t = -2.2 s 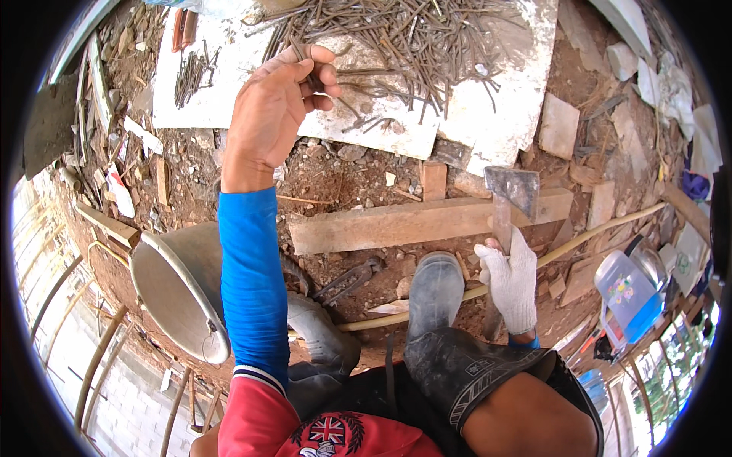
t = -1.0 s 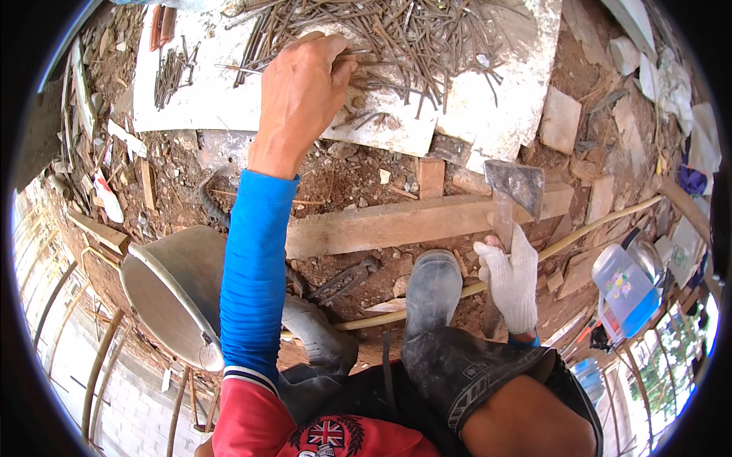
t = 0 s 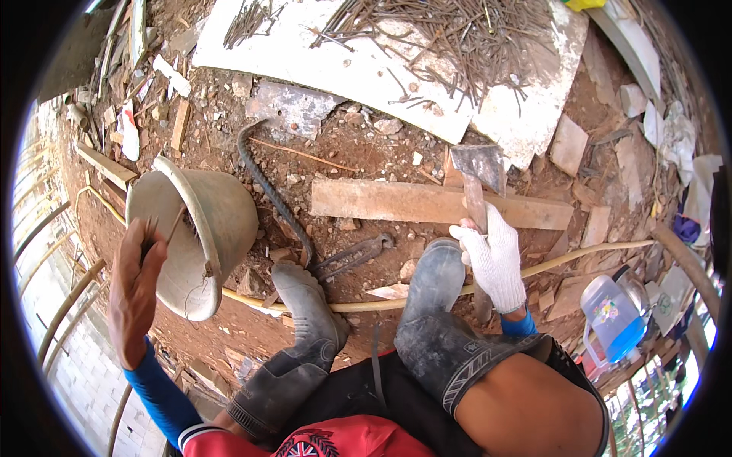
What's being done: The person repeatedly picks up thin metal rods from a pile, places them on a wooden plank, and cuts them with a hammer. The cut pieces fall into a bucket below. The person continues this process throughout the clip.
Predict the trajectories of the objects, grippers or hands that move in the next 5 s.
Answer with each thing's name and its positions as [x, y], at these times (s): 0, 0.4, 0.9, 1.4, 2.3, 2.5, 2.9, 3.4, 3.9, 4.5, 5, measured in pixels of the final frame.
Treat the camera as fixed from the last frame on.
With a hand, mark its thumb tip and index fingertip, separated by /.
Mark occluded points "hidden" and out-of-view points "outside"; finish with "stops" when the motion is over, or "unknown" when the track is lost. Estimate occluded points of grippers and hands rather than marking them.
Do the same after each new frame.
hatchet-style hammer with wooden handle: [476, 206] [483, 202] [519, 212] [544, 207] stops
handful of rusty nails: hidden hidden hidden hidden [431, 85] [433, 80] [413, 68] [415, 48] [423, 44] [433, 40] [417, 35]
left hand: [159, 248]/[154, 233] [181, 199]/[170, 172] [441, 70]/[448, 56] [431, 67]/[433, 59] [422, 56]/[449, 64] [424, 45]/[454, 55] [410, 56]/[428, 60] [414, 40]/[425, 49] [422, 25]/[420, 6] [436, 36]/[441, 23] [464, 13]/[470, 3]
right hand: [457, 226]/[466, 212] [464, 223]/[474, 211] [498, 227]/[503, 222] [533, 158]/[541, 156] [481, 60]/[481, 53] [483, 66]/[477, 59] [487, 38]/[486, 20] [515, 41]/[516, 33] [485, 25]/[481, 11] [499, 19]/[501, 11] [513, 23]/[509, 9]

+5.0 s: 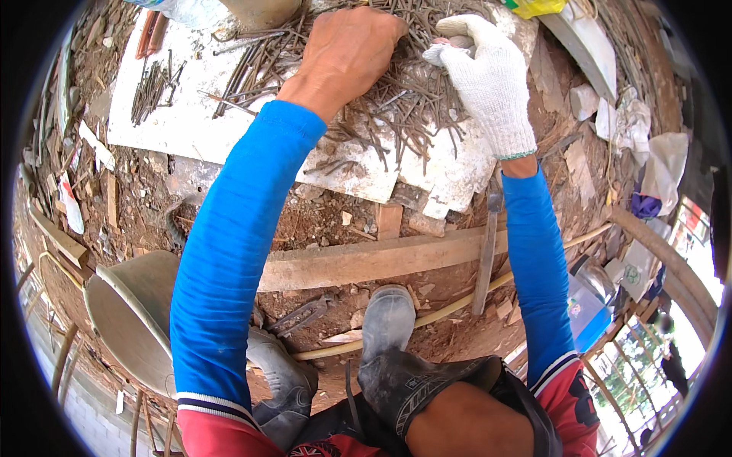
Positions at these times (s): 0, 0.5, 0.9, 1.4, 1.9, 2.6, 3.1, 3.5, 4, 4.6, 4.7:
handful of rusty nails: [331, 80] [305, 82] [333, 45] [355, 52] [337, 85] [325, 96] [310, 83] [317, 91] [142, 330] hidden hidden
short rusty nail: hidden hidden hidden hidden hidden hidden outside [363, 42] hidden hidden hidden
left hand: [390, 37]/[397, 24] [307, 61]/[326, 59] [345, 46]/[350, 55] [361, 53]/[353, 43] [345, 74]/[343, 70] [334, 91]/[335, 88] [328, 58]/[339, 59] [346, 83]/[361, 78] [137, 329]/[137, 320] [209, 103]/[213, 86] [219, 101]/[223, 84]
right hand: [449, 45]/[444, 27] [414, 32]/[414, 10] [411, 12]/outside [394, 5]/outside [381, 1]/[399, 0] outside outside [395, 28]/[372, 27] [325, 57]/[309, 39] [322, 56]/[302, 51] [336, 54]/[318, 49]

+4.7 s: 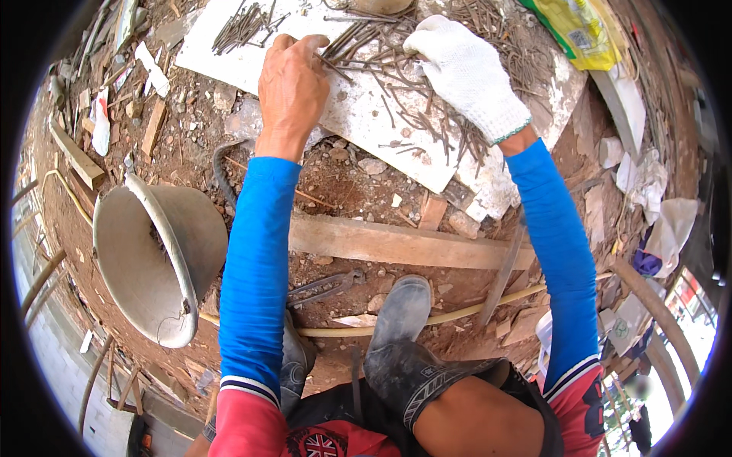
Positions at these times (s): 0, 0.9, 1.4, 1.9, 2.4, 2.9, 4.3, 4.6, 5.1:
long bent rusty nail: hidden [449, 82] [433, 99] [416, 95] [391, 101] hidden hidden hidden hidden
long dark nail: hidden [357, 73] [357, 73] [357, 73] [357, 73] hidden [363, 83] [362, 86] [391, 106]
left hand: [311, 60]/[318, 46] [302, 46]/[300, 48] [367, 78]/[368, 66] [385, 95]/[392, 86] [362, 112]/[358, 107] [393, 72]/[388, 61] [340, 84]/[337, 81] [344, 96]/[344, 97] [382, 118]/[388, 101]
right hand: [429, 56]/[416, 46] [470, 99]/[448, 74] [466, 122]/[440, 99] [480, 108]/[457, 91] [479, 138]/[467, 116] [467, 135]/[459, 111] [389, 79]/[395, 53] [392, 75]/[398, 50] [411, 102]/[420, 77]

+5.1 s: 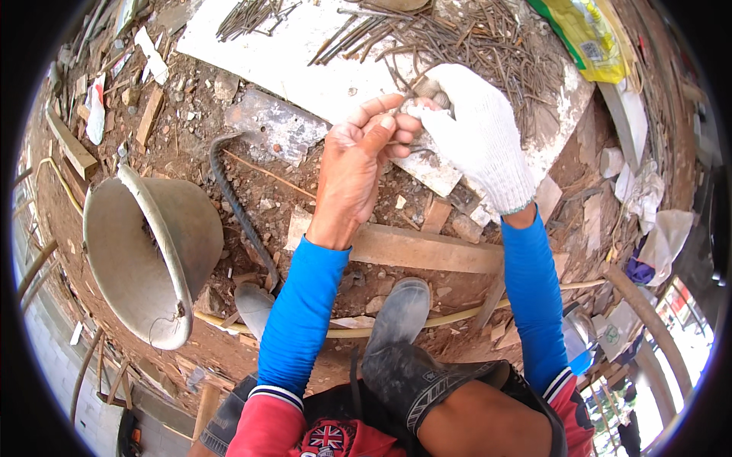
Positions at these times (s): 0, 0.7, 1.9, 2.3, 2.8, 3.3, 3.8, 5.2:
long dark nail: [400, 105] [146, 223] hidden hidden hidden hidden hidden hidden
left hand: [390, 117]/[397, 100] [153, 223]/[153, 187] [369, 26]/[380, 9] [357, 17]/[358, 4] [397, 33]/[392, 26] [380, 28]/[372, 27] [426, 58]/[429, 45] [428, 53]/[436, 71]
right hand: [421, 102]/[431, 77] [404, 41]/[394, 22] [431, 23]/[436, 12] [461, 37]/[470, 29] [452, 50]/[473, 38] [475, 57]/[491, 56] [490, 46]/[504, 48] [465, 68]/[470, 59]

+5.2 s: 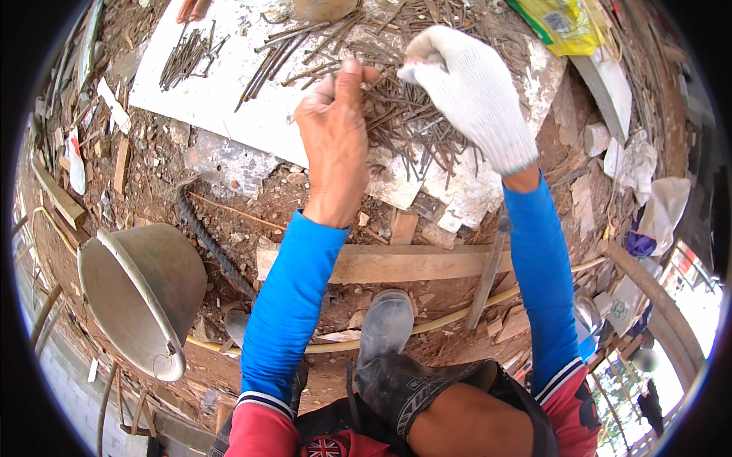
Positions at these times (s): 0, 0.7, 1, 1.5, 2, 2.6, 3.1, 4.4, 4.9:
bunch of bent rusty nails: [357, 82] [366, 94] [325, 133] [345, 106] [380, 125] [412, 121] [354, 104] [406, 204] [415, 229]
thin rusty nail: hidden hidden hidden hidden hidden hidden hidden [472, 199] [442, 247]
left hand: [360, 63]/[377, 79] [341, 70]/[367, 86] [302, 85]/[325, 105] [357, 112]/[349, 110] [381, 134]/[376, 132] [449, 120]/[442, 116] [393, 100]/[387, 102] [437, 198]/[436, 200] [430, 256]/[429, 247]
right hand: [409, 68]/[415, 56] [414, 92]/[425, 67] [429, 86]/[435, 59] [414, 87]/[429, 60] [474, 75]/[476, 67] [482, 98]/[468, 91] [486, 100]/[476, 87] [467, 210]/[462, 184] [475, 284]/[501, 271]

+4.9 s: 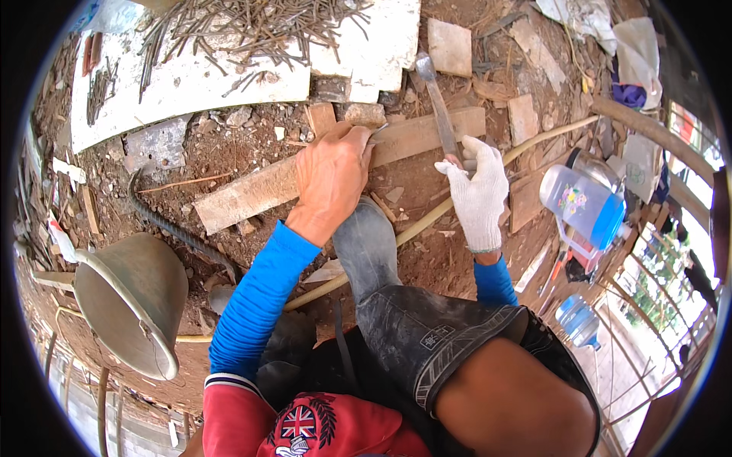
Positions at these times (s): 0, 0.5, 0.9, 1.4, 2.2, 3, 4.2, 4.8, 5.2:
hatchet-style hammer with wooden handle: [444, 123] [483, 139] [484, 153] [444, 125] [444, 181] [451, 190] [425, 183] [433, 189] [442, 184]
bunch of bent rusty nails: [323, 116] [347, 136] [364, 151] hidden hidden hidden hidden hidden hidden
thin rusty nail: [376, 130] [376, 144] [401, 162] [385, 151] [394, 141] [398, 134] stops
left hand: [367, 144]/[362, 136] [375, 150]/[369, 148] [394, 155]/[395, 160] [360, 155]/[360, 148] [364, 169]/[380, 133] [361, 166]/[382, 128] stops
right hand: [443, 162]/[465, 138] [442, 199]/[454, 183] [430, 199]/[447, 172] [402, 157]/[423, 140] [422, 224]/[449, 200] [428, 216]/[447, 201] [422, 210]/[439, 196] [418, 210]/[437, 195] [421, 215]/[441, 200]

